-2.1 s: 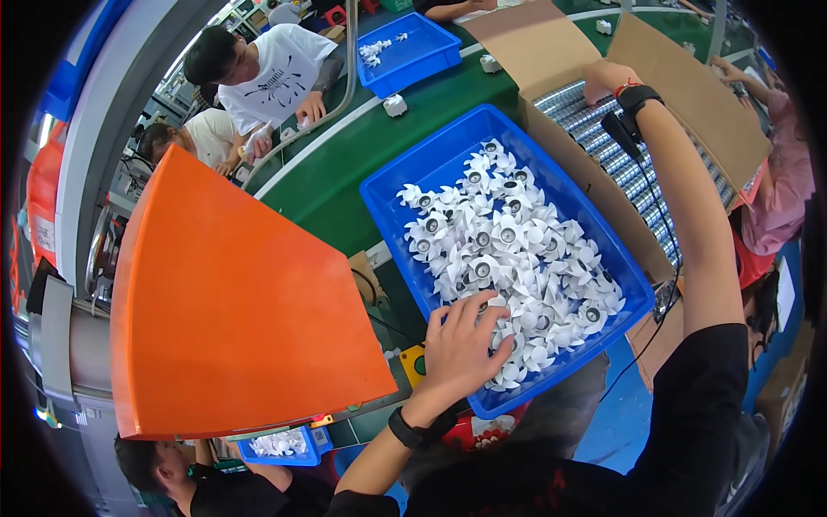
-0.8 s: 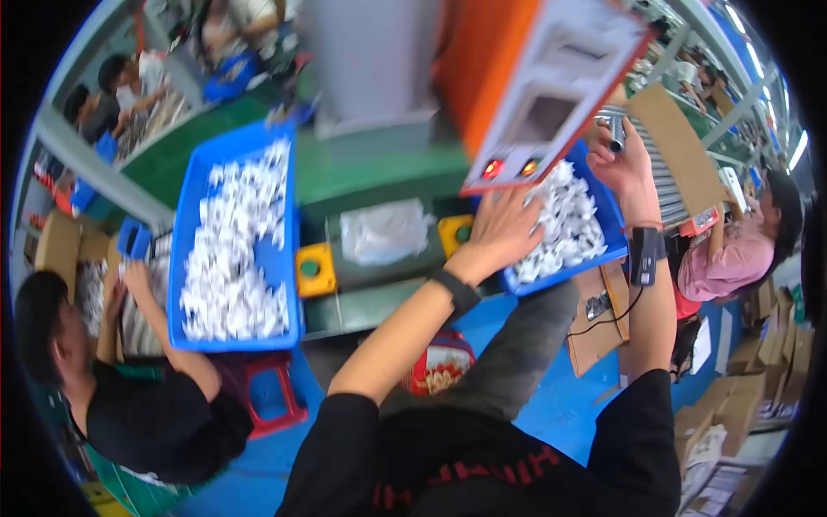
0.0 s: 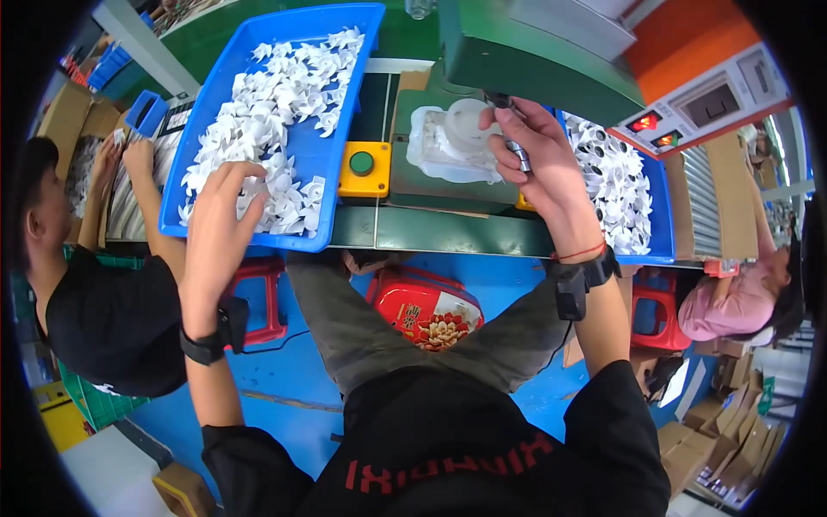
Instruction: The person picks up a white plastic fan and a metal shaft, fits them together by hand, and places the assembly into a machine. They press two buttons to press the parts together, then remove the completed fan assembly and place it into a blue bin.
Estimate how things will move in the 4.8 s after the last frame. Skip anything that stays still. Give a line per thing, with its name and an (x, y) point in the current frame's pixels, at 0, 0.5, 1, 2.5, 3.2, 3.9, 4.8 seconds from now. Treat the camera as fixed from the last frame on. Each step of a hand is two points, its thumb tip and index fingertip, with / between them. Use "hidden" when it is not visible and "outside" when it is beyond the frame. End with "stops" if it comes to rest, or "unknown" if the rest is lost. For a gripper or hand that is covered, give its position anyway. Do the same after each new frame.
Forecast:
stack of metal rings: (514, 142) (510, 99) (614, 165) (608, 177) (558, 188) (649, 202) (517, 118)
white plastic fan: hidden hidden (252, 172) (471, 141) (462, 128) (470, 128) hidden
white plastic fan: hidden hidden hidden hidden (347, 184) (445, 141) (458, 133)
left hand: (261, 193)/(262, 174) (250, 182)/(259, 153) (263, 182)/(265, 161) (490, 155)/(493, 139) (355, 186)/(362, 165) (502, 146)/(489, 129) (491, 145)/(487, 116)
right hand: (507, 111)/(489, 97) (512, 109)/(499, 100) (619, 135)/(605, 130) (608, 142)/(596, 146) (555, 197)/(557, 175) (639, 191)/(644, 183) (487, 109)/(492, 89)

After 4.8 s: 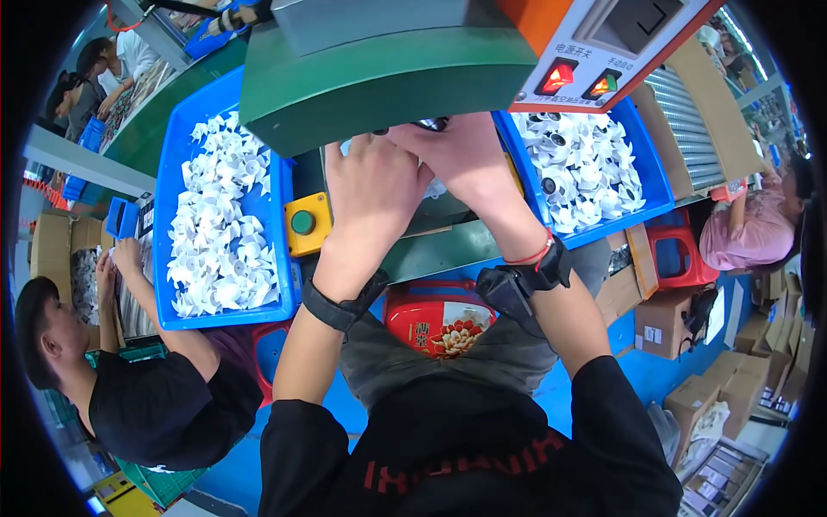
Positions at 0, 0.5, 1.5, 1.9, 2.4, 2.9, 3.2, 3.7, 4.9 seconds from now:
stack of metal rings: (430, 124) (512, 188) (582, 174) (585, 179) (573, 186) (568, 188) stops
white plastic fan: (384, 160) (392, 151) (470, 135) hidden hidden hidden hidden hidden hidden
left hand: (425, 157)/(410, 129) (325, 239)/(311, 227) (480, 154)/(469, 151) (461, 207)/(458, 188) (241, 210)/(231, 191) (187, 190)/(200, 183) (182, 195)/(198, 187) (195, 193)/(207, 188) (230, 188)/(228, 171)
right hand: (393, 130)/(394, 104) (515, 189)/(504, 161) (572, 163)/(570, 151) (572, 164)/(570, 154) (555, 169)/(552, 164) (551, 174)/(547, 169) stops

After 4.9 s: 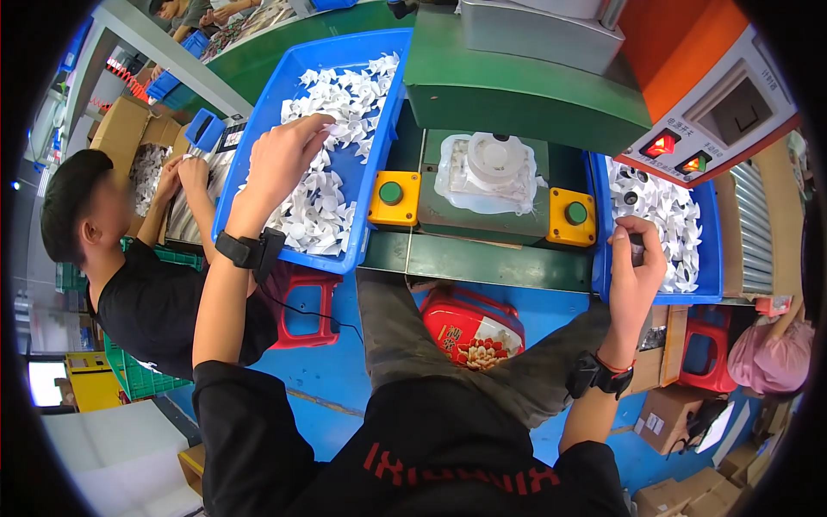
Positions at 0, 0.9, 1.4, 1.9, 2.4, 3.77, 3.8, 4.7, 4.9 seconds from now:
stack of metal rings: (636, 248) (638, 244) (634, 226) (639, 231) (571, 165) (653, 245) (658, 251) (659, 237) (656, 232)
white plastic fan: hidden (498, 154) (495, 153) (495, 153) (495, 153) (471, 138) (470, 138) hidden hidden
white plastic fan: hidden hidden (416, 161) (416, 186) (394, 218) (433, 143) (433, 142) (490, 196) (480, 163)
left hand: (329, 136)/(333, 120) (483, 154)/(491, 142) (446, 166)/(448, 136) (445, 209)/(440, 164) (408, 224)/(402, 205) (491, 143)/(478, 116) (490, 142)/(475, 119) (511, 216)/(519, 163) (482, 172)/(480, 150)
right hand: (623, 231)/(621, 225) (625, 227)/(629, 215) (627, 225)/(646, 198) (632, 224)/(649, 204) (548, 162)/(546, 143) (646, 232)/(647, 218) (655, 234)/(655, 222) (659, 233)/(670, 219) (652, 226)/(661, 217)

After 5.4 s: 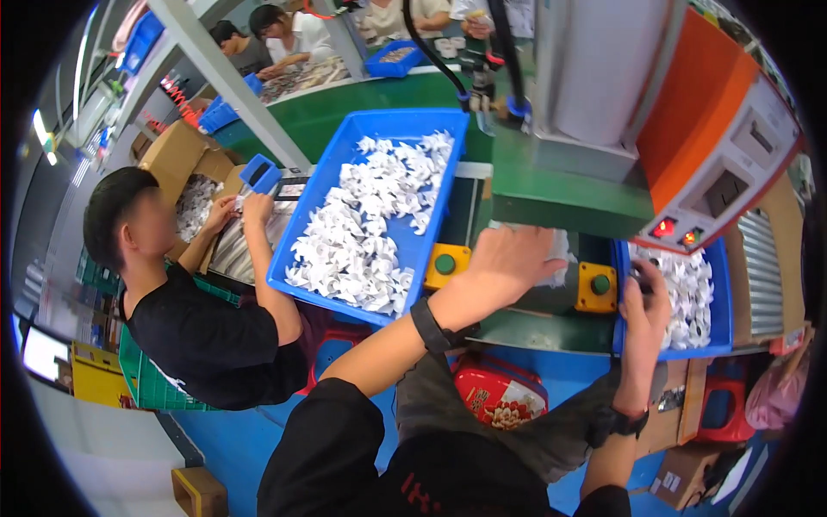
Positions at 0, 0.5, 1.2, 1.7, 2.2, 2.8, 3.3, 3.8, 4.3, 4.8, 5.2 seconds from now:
stack of metal rings: (643, 284) (557, 221) (599, 268) (623, 298) (642, 305) (696, 314) (681, 308) (642, 268) (642, 247) (662, 286) (662, 289)
white plastic fan: (521, 232) (526, 226) (526, 226) (526, 226) (540, 227) hidden hidden hidden hidden hidden hidden
white plastic fan: hidden (430, 311) hidden hidden hidden hidden hidden hidden (534, 230) stops
white plastic fan: hidden hidden hidden hidden hidden hidden hidden hidden hidden (378, 243) (388, 280)
left hand: (559, 259)/(547, 225) (440, 264)/(460, 270) (432, 276)/(437, 269) (493, 247)/(488, 220) (550, 229)/(532, 218) (672, 277)/(666, 260) (570, 275)/(578, 249) (579, 245)/(580, 221) (453, 297)/(456, 266) (383, 266)/(385, 234) (372, 316)/(381, 239)
right hand: (633, 280)/(637, 260) (532, 213)/(536, 201) (614, 301)/(609, 282) (618, 292)/(619, 275) (632, 293)/(632, 279) (692, 297)/(694, 292) (698, 285)/(696, 282) (647, 247)/(645, 239) (632, 242)/(634, 224) (655, 278)/(656, 263) (656, 283)/(659, 266)

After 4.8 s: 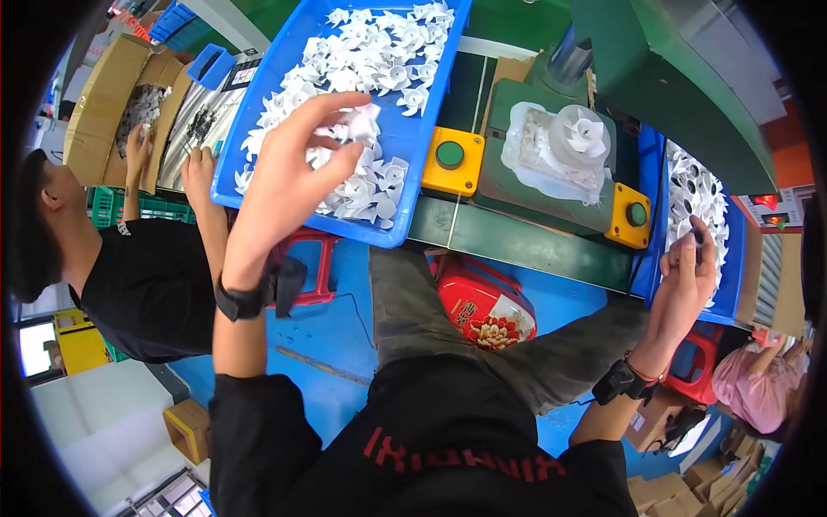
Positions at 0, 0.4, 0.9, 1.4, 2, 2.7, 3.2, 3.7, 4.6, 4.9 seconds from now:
stack of metal rings: (695, 242) (693, 244) (696, 237) (694, 256) (623, 137) (664, 218) (680, 266) (714, 289) (614, 112) (619, 132)
white plastic fan: (584, 133) (584, 133) (584, 133) (584, 133) (584, 133) (584, 133) (562, 127) (692, 203) hidden hidden
white plastic fan: (358, 125) (383, 186) (442, 166) (420, 191) (418, 200) (431, 176) hidden hidden (490, 252) (503, 256)
left hand: (364, 157)/(368, 113) (355, 252)/(371, 114) (438, 199)/(426, 121) (403, 203)/(415, 149) (445, 209)/(450, 188) (436, 171)/(445, 163) (597, 133)/(574, 94) (701, 223)/(701, 191) (444, 185)/(517, 176) (470, 189)/(543, 178)
right hand: (692, 231)/(692, 213) (691, 237)/(693, 217) (690, 231)/(695, 212) (687, 244)/(693, 223) (597, 126)/(603, 90) (645, 234)/(645, 217) (669, 240)/(667, 233) (712, 282)/(721, 270) (599, 117)/(597, 99) (621, 204)/(625, 185)

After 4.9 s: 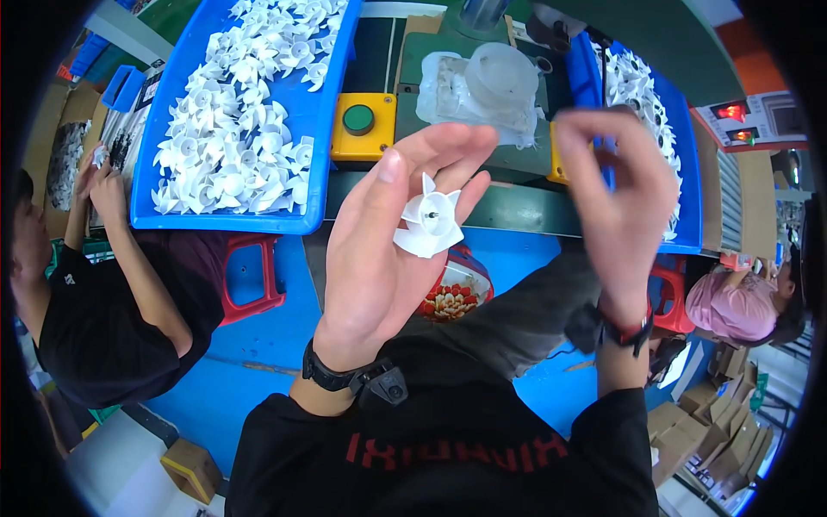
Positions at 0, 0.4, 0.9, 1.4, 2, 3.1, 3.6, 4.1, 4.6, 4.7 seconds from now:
white plastic fan: (430, 218) (481, 257) (489, 266) (491, 267) (493, 269) (493, 263) (493, 262) (481, 256) (421, 231) (417, 231)
left hand: (377, 148)/(465, 122) (476, 181)/(539, 162) (492, 194)/(536, 169) (496, 206)/(537, 171) (490, 209)/(541, 172) (489, 208)/(535, 172) (487, 209)/(536, 177) (470, 198)/(525, 175) (397, 185)/(417, 165) (400, 194)/(408, 162)
right hand: (563, 142)/(564, 120) (511, 252)/(501, 238) (510, 254)/(506, 234) (514, 267)/(515, 250) (516, 270)/(517, 253) (513, 265)/(517, 249) (514, 269)/(516, 254) (520, 270)/(519, 254) (514, 215)/(516, 205) (509, 210)/(511, 201)

